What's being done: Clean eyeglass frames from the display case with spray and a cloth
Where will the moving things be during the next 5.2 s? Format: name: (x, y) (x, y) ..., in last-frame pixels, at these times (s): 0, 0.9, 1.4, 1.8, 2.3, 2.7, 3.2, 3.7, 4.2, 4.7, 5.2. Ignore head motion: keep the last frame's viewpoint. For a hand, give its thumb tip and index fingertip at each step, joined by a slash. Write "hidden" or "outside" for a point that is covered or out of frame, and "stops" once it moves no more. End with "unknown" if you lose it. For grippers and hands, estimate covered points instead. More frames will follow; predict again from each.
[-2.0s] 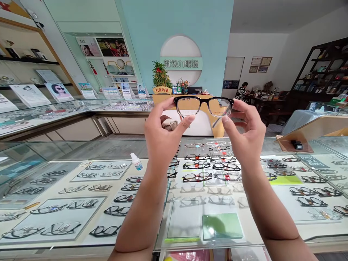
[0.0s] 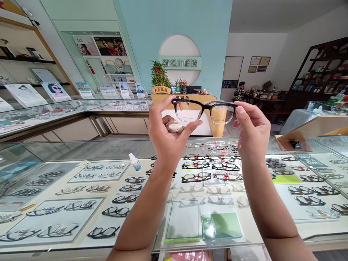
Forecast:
black-rimmed eyeglasses: (205, 110) (208, 113) (203, 111) (202, 112) (212, 111) (206, 113) (194, 122) (193, 148) hidden hidden hidden
translucent brown eyeglasses: (195, 145) (195, 145) (195, 145) (195, 145) (195, 145) (195, 145) (195, 145) hidden hidden hidden (200, 140)
beige cleaning cloth: (175, 127) (176, 128) (174, 126) (176, 130) (189, 144) (193, 147) (154, 125) (162, 145) (162, 148) (161, 150) (183, 158)
left hand: (203, 121)/(174, 99) (207, 124)/(178, 99) (198, 115)/(175, 102) (205, 121)/(172, 100) (193, 105)/(196, 116) (202, 110)/(209, 128) (175, 117)/(164, 118) (181, 151)/(168, 151) (175, 149)/(167, 153) (172, 152)/(165, 154) (193, 160)/(183, 163)
right hand: (238, 109)/(232, 101) (241, 109)/(235, 104) (236, 108)/(231, 112) (232, 110)/(226, 111) (219, 123)/(219, 113) (208, 129)/(205, 126) (198, 131)/(196, 131) (197, 150)/(197, 151) (197, 150)/(198, 151) (191, 144)/(193, 141) (202, 141)/(202, 139)

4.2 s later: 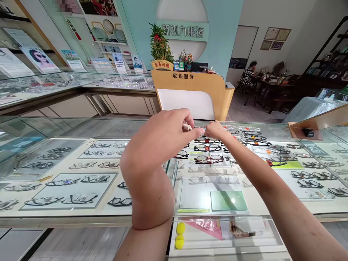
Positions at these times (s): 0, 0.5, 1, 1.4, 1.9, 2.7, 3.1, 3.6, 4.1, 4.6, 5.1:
translucent brown eyeglasses: hidden hidden (220, 122) (237, 131) (229, 133) (231, 140) (234, 138) (239, 131) (239, 130) (243, 129) (255, 126)
beige cleaning cloth: (186, 127) (186, 130) (212, 140) (210, 132) (206, 133) (200, 135) (197, 133) (216, 147) (215, 145) (187, 137) (157, 129)
left hand: (201, 129)/(191, 133) (197, 132)/(189, 133) (223, 141)/(211, 144) (223, 128)/(216, 134) (224, 136)/(217, 136) (206, 130)/(206, 130) (203, 128)/(203, 125) (222, 143)/(228, 140) (222, 143)/(224, 141) (222, 142)/(222, 142) (160, 122)/(139, 123)
right hand: (207, 133)/(208, 134) (200, 127)/(202, 124) (219, 123)/(218, 122) (234, 131)/(229, 131) (228, 135)/(228, 136) (230, 140)/(230, 143) (234, 138)/(231, 140) (238, 131)/(234, 133) (240, 132)/(235, 132) (243, 129)/(240, 129) (254, 122)/(252, 124)

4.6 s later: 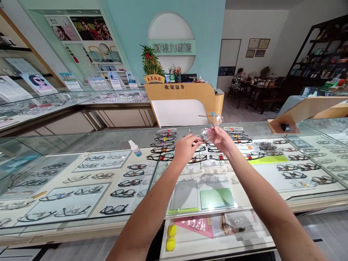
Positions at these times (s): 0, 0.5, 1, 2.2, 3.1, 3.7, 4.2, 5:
translucent brown eyeglasses: (212, 128) (221, 124) (221, 125) (218, 126) (201, 133) (207, 129) stops
beige cleaning cloth: (169, 141) (142, 136) hidden hidden hidden hidden (154, 142) hidden
small white spray bottle: (135, 149) (135, 149) (135, 148) hidden (179, 136) (194, 142) (138, 130) (138, 140)
left hand: (201, 141)/(201, 142) (144, 130)/(126, 132) (141, 136)/(130, 139) unknown
right hand: (214, 128)/(214, 128) (224, 121)/(224, 123) (223, 122)/(223, 124) (220, 124)/(219, 127) (201, 139)/(203, 141) (207, 132)/(208, 135) (211, 129)/(211, 131) (211, 130)/(211, 132)

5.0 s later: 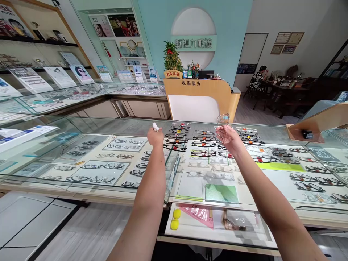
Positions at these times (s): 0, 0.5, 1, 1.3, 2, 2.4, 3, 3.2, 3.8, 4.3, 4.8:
beige cleaning cloth: hidden hidden hidden (195, 129) (205, 139) (207, 138) (215, 138) (215, 138) (215, 140) (214, 139) (215, 142)
right hand: (224, 126)/(223, 129) (223, 127)/(223, 129) (224, 126)/(223, 129) (225, 126)/(223, 129) (219, 129)/(220, 133) (218, 129)/(220, 133) (220, 128)/(221, 133) (219, 128)/(221, 133) (219, 128)/(216, 131) (219, 128)/(219, 135) (220, 127)/(218, 132)

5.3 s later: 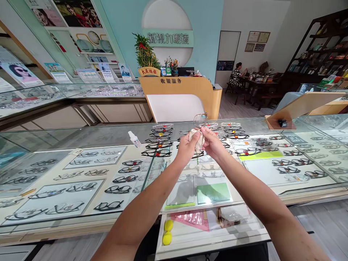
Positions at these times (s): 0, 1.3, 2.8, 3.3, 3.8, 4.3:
translucent brown eyeglasses: (200, 125) (193, 131) (193, 131) (192, 132) (190, 132) (196, 128)
beige cleaning cloth: (196, 139) (191, 133) (190, 132) (188, 132) (187, 133) (181, 129)
left hand: (201, 132)/(202, 134) (189, 126)/(193, 129) (195, 134)/(193, 132) (192, 130)/(192, 133) (183, 123)/(191, 129) (179, 121)/(183, 120)
right hand: (202, 128)/(199, 133) (199, 134)/(199, 140) (199, 136)/(198, 140) (197, 137)/(196, 141) (196, 137)/(195, 140) (200, 130)/(199, 135)

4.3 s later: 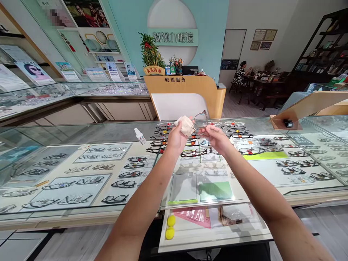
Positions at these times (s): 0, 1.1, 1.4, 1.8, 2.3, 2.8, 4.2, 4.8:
translucent brown eyeglasses: (201, 125) (205, 120) (198, 126) (198, 129) (199, 72) (191, 76) (196, 73) (200, 79)
beige cleaning cloth: (186, 126) (184, 133) (188, 132) (189, 134) (167, 96) (157, 96) (157, 90) (161, 99)
left hand: (184, 118)/(188, 117) (195, 127)/(190, 133) (201, 132)/(189, 115) (203, 133)/(195, 115) (194, 92)/(152, 56) (187, 86)/(153, 65) (184, 87)/(163, 55) (189, 92)/(168, 64)
right hand: (205, 128)/(204, 133) (211, 122)/(210, 128) (206, 128)/(206, 134) (207, 128)/(209, 135) (221, 100)/(242, 59) (210, 97)/(229, 64) (214, 93)/(228, 68) (220, 94)/(231, 72)

